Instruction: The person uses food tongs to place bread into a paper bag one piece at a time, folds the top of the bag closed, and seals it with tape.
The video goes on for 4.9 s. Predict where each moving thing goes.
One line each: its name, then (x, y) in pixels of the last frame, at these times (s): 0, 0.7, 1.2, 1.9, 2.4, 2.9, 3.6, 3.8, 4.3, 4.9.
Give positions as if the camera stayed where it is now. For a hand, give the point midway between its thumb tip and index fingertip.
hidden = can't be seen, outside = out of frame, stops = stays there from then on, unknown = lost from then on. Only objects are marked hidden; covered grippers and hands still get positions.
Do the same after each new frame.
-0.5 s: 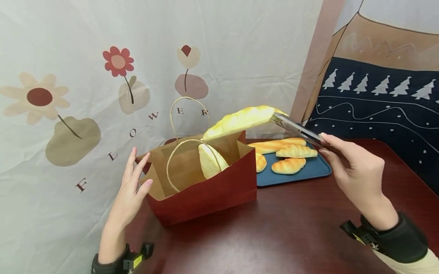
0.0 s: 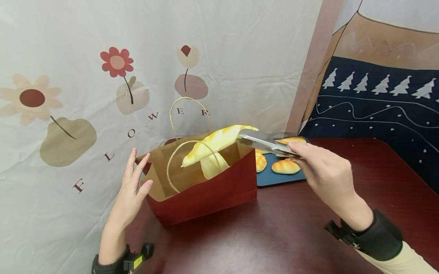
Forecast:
metal food tongs: (278, 148) (302, 148) (316, 155) (343, 166) (345, 169) (337, 166) (330, 164) (329, 163) (331, 160) (329, 150)
pale ridged bread: (216, 142) (175, 176) stops
large striped croissant: (287, 153) (287, 153) (287, 153) (287, 153) (287, 153) (287, 153) (287, 153) (287, 153) (295, 145) (285, 129)
right hand: (295, 152) (309, 150) (327, 159) (352, 167) (354, 172) (345, 169) (339, 166) (340, 167) (343, 166) (339, 155)

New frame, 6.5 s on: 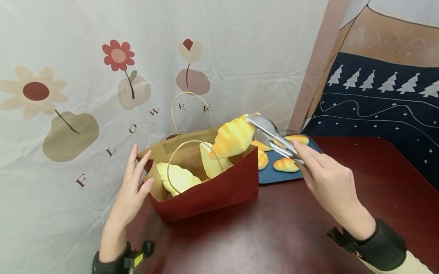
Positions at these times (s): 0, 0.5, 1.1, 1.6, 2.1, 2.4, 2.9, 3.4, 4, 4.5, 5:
metal food tongs: (283, 145) (261, 147) (258, 147) (279, 144) (297, 146) (308, 151) (318, 160) (334, 180) (333, 181) (316, 176) (318, 175)
large striped croissant: (233, 138) (213, 148) (181, 186) stops
right hand: (298, 154) (277, 155) (275, 155) (293, 152) (311, 152) (318, 157) (327, 168) (338, 182) (337, 181) (319, 177) (323, 177)

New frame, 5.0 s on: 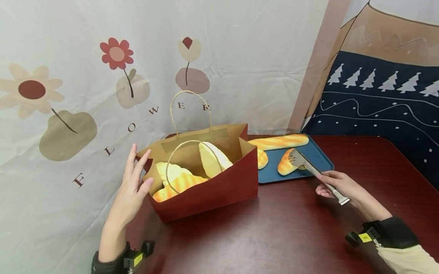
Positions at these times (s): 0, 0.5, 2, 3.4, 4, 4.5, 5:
metal food tongs: (318, 175) (321, 168) (285, 151) (295, 153) (282, 170) stops
small golden croissant: (288, 161) (290, 149) (243, 123) (229, 141) stops
right hand: (322, 176) (323, 170) (292, 160) (299, 158) (287, 174) stops

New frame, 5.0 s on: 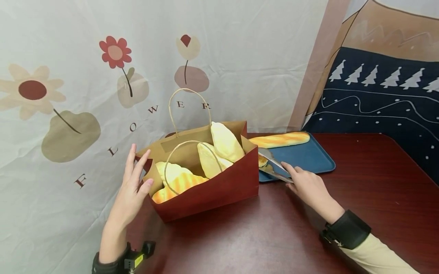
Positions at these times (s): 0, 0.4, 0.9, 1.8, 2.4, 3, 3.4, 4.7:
metal food tongs: (281, 171) (280, 170) (280, 168) (289, 149) (286, 145) (266, 162) (267, 162) (302, 167)
round bun: (262, 158) (262, 156) (263, 153) (260, 124) (245, 112) (219, 137) (211, 180) (211, 180)
right hand: (287, 175) (286, 174) (289, 174) (300, 159) (297, 158) (282, 173) (284, 173) (310, 173)

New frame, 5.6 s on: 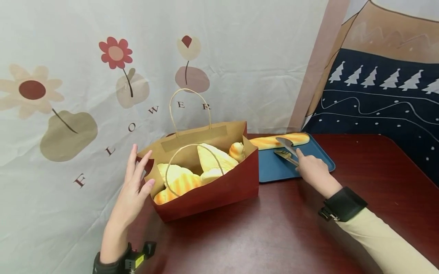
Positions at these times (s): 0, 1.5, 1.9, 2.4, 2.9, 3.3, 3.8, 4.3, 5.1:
metal food tongs: (292, 154) (290, 150) (290, 151) (289, 151) (294, 144) (297, 140) (295, 154) (297, 162) (285, 160)
long baguette: (279, 141) (279, 138) (280, 141) (280, 139) (276, 131) (275, 147) stops
right hand: (299, 159) (303, 158) (300, 156) (301, 159) (305, 155) (309, 151) (306, 158) (307, 167) (296, 165)

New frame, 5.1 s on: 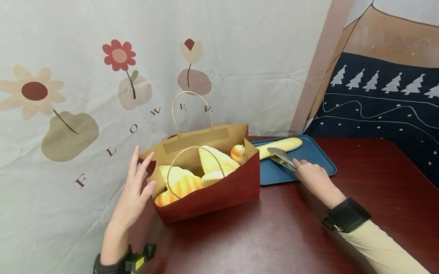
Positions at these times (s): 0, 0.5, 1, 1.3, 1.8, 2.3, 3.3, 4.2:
metal food tongs: (287, 162) (288, 159) (293, 148) (297, 140) (298, 134) (296, 132) (241, 178) (220, 152)
long baguette: (276, 148) (276, 144) (273, 130) (272, 118) (273, 96) (292, 68) (209, 141) (212, 140)
right hand: (298, 167) (300, 167) (306, 158) (310, 152) (306, 147) (305, 148) (256, 183) (234, 163)

